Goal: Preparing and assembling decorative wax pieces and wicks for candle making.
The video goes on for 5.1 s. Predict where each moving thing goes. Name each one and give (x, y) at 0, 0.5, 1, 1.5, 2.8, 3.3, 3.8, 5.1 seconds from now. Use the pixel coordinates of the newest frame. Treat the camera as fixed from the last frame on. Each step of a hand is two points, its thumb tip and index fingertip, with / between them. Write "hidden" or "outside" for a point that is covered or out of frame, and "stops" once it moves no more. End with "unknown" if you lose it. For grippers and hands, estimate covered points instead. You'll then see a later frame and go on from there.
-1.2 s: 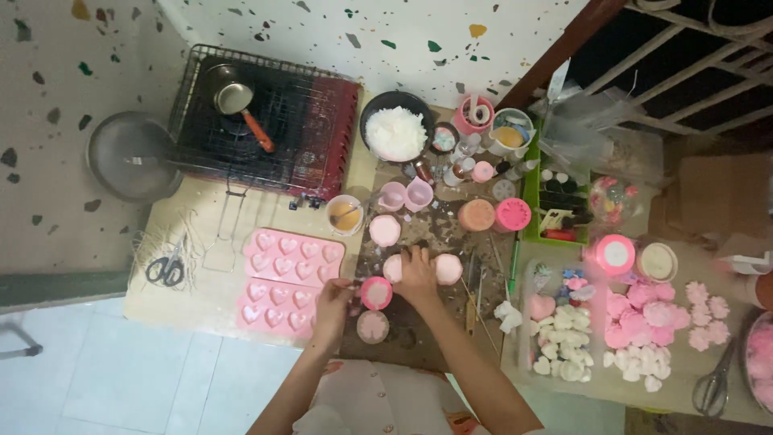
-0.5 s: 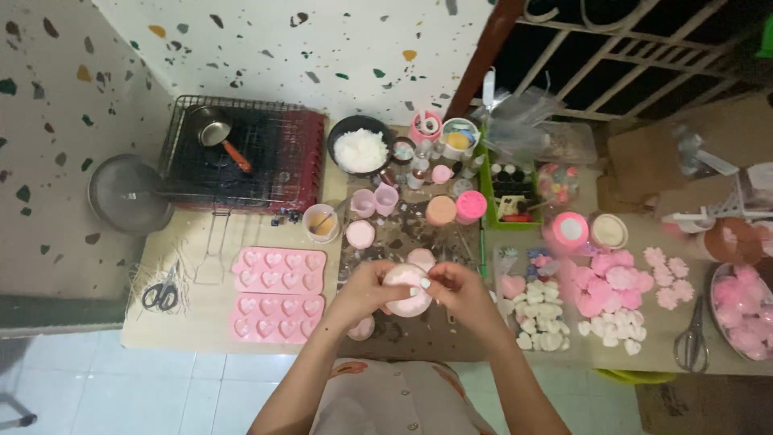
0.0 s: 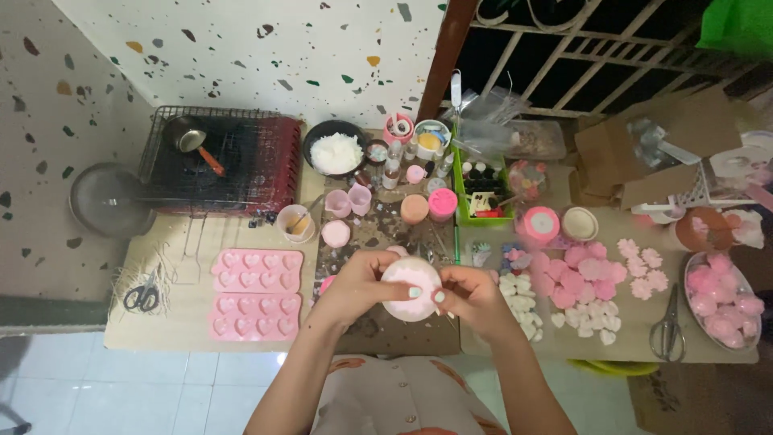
round silicone mold with pale pink wax flower: (411, 289) (423, 281) (428, 285) (430, 288) (435, 248) (439, 277) (437, 274) (427, 257)
left hand: (412, 295)/(416, 283) (426, 282)/(431, 271) (429, 289)/(438, 275) (429, 292)/(430, 282) (435, 250)/(433, 243) (445, 287)/(447, 268) (440, 283)/(444, 265) (423, 245)/(433, 242)
right hand: (434, 295)/(433, 295) (446, 290)/(442, 281) (458, 274)/(444, 278) (447, 273)/(452, 282) (483, 242)/(452, 242) (466, 261)/(454, 248) (472, 249)/(439, 247) (459, 258)/(443, 254)

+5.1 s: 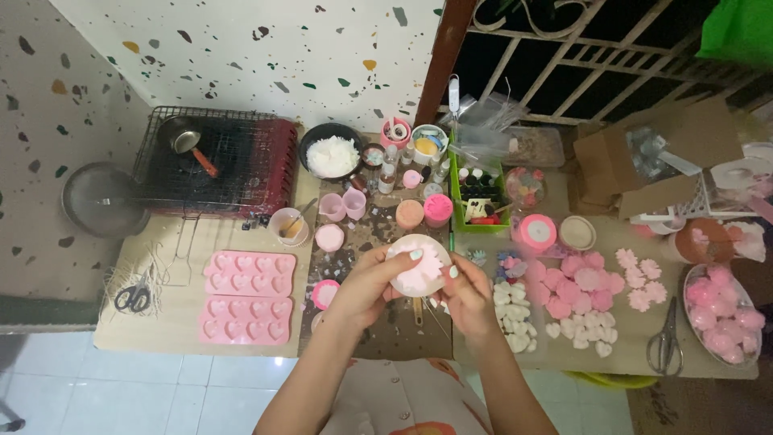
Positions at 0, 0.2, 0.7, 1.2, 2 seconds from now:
left hand: (412, 255)/(424, 251) (412, 257)/(420, 251) (413, 257)/(423, 256) (406, 255)/(416, 253) (400, 246)/(413, 249)
right hand: (451, 268)/(435, 263) (441, 270)/(430, 267) (435, 283)/(426, 285) (435, 279)/(428, 274) (412, 287)/(463, 237)

